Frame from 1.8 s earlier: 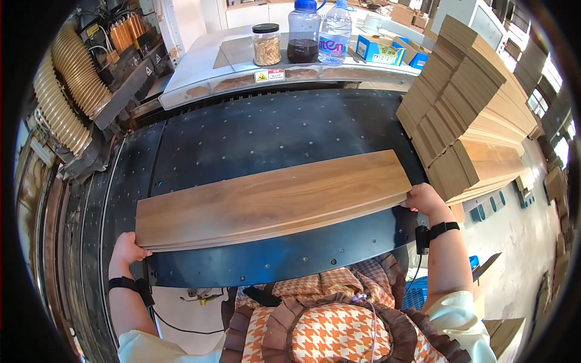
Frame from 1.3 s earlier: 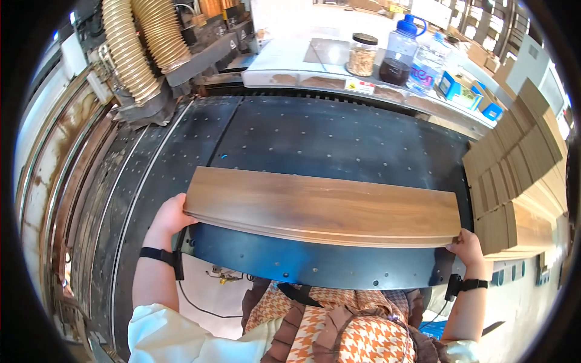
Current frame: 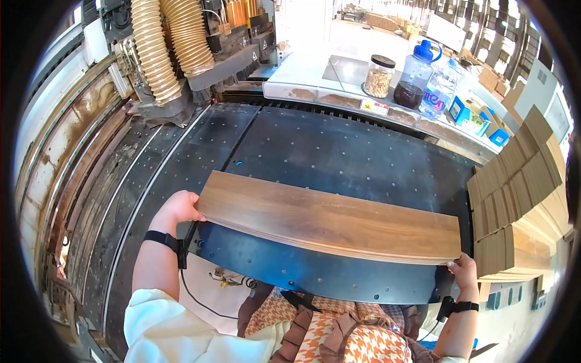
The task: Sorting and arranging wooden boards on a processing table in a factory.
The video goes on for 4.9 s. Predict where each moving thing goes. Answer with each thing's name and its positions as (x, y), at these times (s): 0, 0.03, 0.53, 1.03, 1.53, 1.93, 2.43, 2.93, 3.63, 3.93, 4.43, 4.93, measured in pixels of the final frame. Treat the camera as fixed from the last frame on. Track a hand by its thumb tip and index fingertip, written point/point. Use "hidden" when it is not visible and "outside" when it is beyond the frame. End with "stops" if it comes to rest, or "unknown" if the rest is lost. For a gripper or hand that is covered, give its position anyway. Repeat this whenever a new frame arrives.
long wood-grain boards, stacked together: (334, 221) (335, 221) (352, 226) (360, 228) (357, 227) (358, 227) (356, 228) (358, 228) (358, 229) (358, 229) (339, 225) (336, 228)
left hand: (203, 221)/(198, 211) (203, 221)/(198, 211) (199, 217)/(198, 210) (202, 217)/(203, 206) (189, 195)/(193, 192) (190, 194)/(193, 190) unknown
right hand: (448, 267)/(450, 257) (448, 266)/(450, 257) (446, 263)/(452, 260) (446, 264)/(450, 257) (447, 262)/(449, 255) (445, 265)/(448, 257) (446, 263)/(449, 255) (444, 267)/(446, 263) (444, 263)/(447, 259) (445, 266)/(447, 262) (447, 266)/(449, 266) (448, 275)/(449, 268)

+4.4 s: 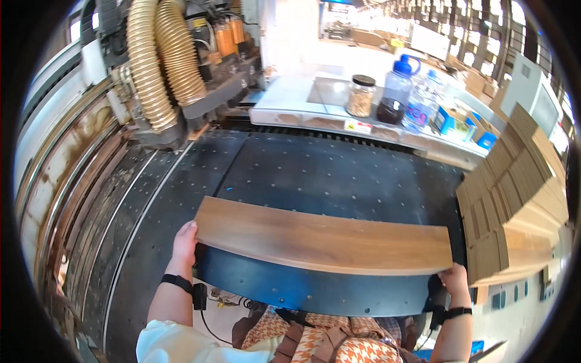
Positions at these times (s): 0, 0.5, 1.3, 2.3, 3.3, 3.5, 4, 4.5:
long wood-grain boards, stacked together: (325, 243) (324, 247) (331, 248) (335, 250) (341, 249) stops
left hand: (194, 224)/(199, 220) (197, 224)/(200, 221) (201, 224)/(207, 222) (205, 218)/(208, 217) (296, 267)/(303, 248) (343, 295)/(357, 280) (310, 265)/(314, 247) (310, 269)/(312, 254)
right hand: (440, 273)/(442, 273) (442, 282)/(443, 275) (451, 264)/(447, 265) (449, 263)/(443, 267) (455, 316)/(446, 316) unknown

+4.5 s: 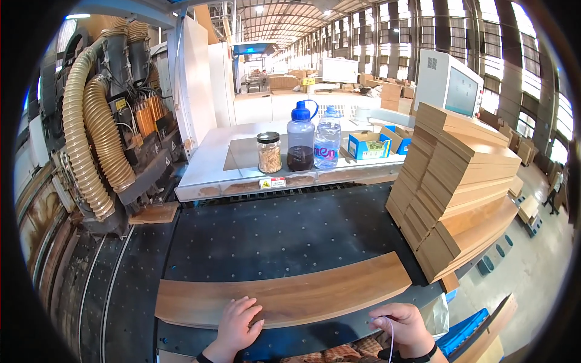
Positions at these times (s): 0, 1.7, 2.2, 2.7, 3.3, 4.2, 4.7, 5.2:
left hand: (262, 323)/(259, 309) (259, 322)/(257, 308) (256, 323)/(256, 310) (257, 319)/(255, 302) (162, 314)/(154, 307) (165, 311)/(150, 306) (164, 311)/(153, 308) (164, 319)/(155, 311)

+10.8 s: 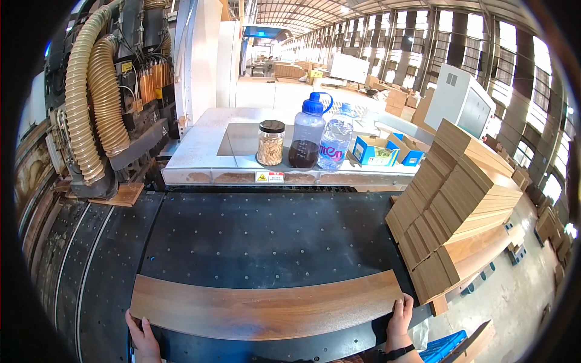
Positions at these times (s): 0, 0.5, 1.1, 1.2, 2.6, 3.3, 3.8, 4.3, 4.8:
left hand: (142, 320)/(130, 308) (142, 321)/(130, 308) (143, 321)/(130, 308) (143, 322)/(129, 308) (136, 321)/(126, 308) (137, 321)/(127, 308) (138, 322)/(128, 309) (140, 322)/(128, 308) (99, 234)/(93, 221)

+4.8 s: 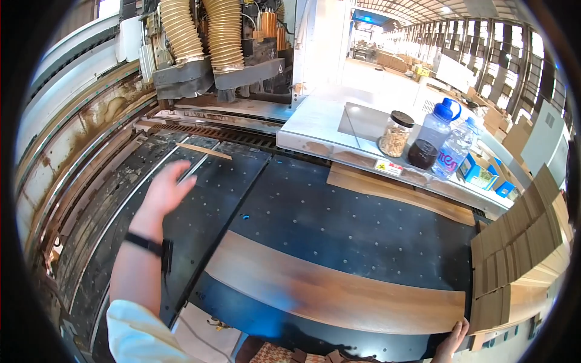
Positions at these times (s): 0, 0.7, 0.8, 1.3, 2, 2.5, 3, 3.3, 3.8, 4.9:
long wood-grain boards, stacked together: (330, 299) (349, 318) (347, 314) (343, 297) (368, 295) (368, 295) (368, 295) (368, 295) (368, 295) (374, 304)
thin wooden offcut strip: (204, 151) (204, 150) (203, 154) (217, 193) (307, 227) outside outside hidden hidden hidden
left hand: (192, 181)/(187, 166) (233, 167)/(223, 160) (226, 175)/(219, 167) (190, 225)/(182, 212) (277, 273)/(274, 256) (380, 340)/(403, 319) (349, 328)/(368, 293) (352, 327)/(372, 295) (336, 319)/(346, 298) (363, 204)/(349, 180)
right hand: (461, 323)/(460, 318) (459, 332)/(461, 326) (459, 330)/(459, 324) (451, 323)/(452, 320) (438, 345)/(442, 340) outside outside outside outside (451, 337)/(452, 330)

